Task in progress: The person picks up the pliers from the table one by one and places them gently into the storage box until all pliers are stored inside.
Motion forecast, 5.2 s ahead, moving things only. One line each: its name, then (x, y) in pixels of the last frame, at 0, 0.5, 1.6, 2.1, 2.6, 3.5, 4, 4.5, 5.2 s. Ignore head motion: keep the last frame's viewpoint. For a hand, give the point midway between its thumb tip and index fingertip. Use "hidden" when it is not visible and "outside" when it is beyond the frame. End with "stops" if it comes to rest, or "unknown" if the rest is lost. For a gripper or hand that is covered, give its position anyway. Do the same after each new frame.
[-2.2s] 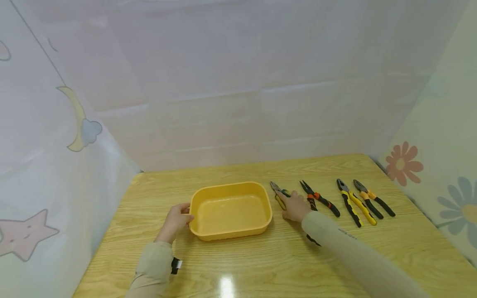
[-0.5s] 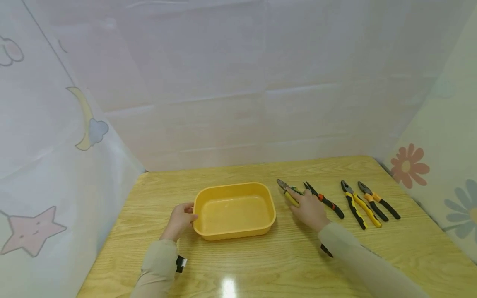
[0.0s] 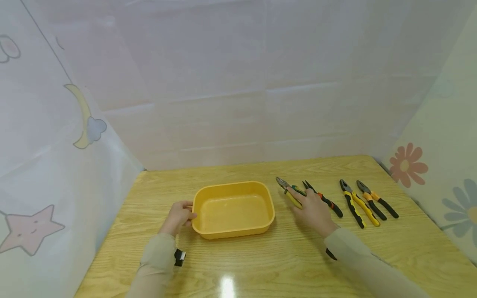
green and yellow pliers: (290, 190) (282, 191) (269, 195) (260, 198) (255, 200) (243, 203) (239, 206) (235, 208) (229, 213)
right hand: (295, 198) (291, 201) (276, 205) (269, 207) (264, 209) (252, 211) (247, 216) (243, 215) (237, 219)

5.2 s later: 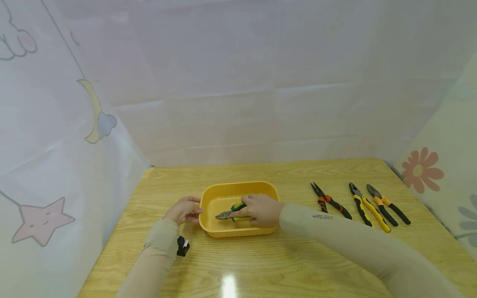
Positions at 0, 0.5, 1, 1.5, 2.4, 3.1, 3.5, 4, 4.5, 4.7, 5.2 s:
right hand: (244, 219) (237, 223) (233, 225) (237, 226) (248, 214) (263, 211) (271, 209) (284, 207) (290, 205) (292, 204) (299, 205)

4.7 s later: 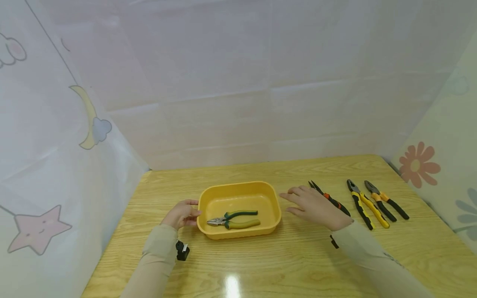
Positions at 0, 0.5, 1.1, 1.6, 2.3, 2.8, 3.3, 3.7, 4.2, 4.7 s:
right hand: (289, 203) (296, 205) (304, 204) (310, 205) (318, 206) (322, 208) (324, 208) stops

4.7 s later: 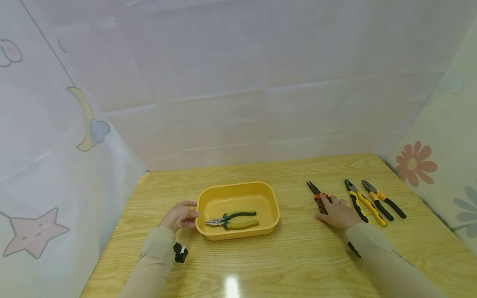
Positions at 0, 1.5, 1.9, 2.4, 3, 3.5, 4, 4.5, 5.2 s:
black and red needle-nose pliers: (322, 199) (323, 198) (321, 194) (319, 193) (310, 193) (303, 193) (291, 190) (281, 190) (267, 192)
right hand: (324, 207) (326, 198) (326, 198) (325, 198) (318, 197) (310, 196) (301, 195) (292, 195) (280, 196)

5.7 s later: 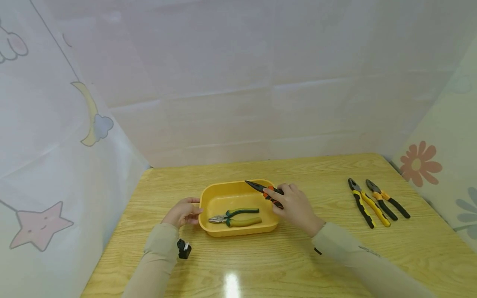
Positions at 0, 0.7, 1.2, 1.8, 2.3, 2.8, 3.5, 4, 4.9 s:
black and red needle-nose pliers: (271, 193) (259, 194) (252, 194) (246, 193) (240, 196) (238, 198) (235, 198) stops
right hand: (274, 198) (262, 200) (256, 198) (248, 197) (240, 201) (238, 204) (233, 204) stops

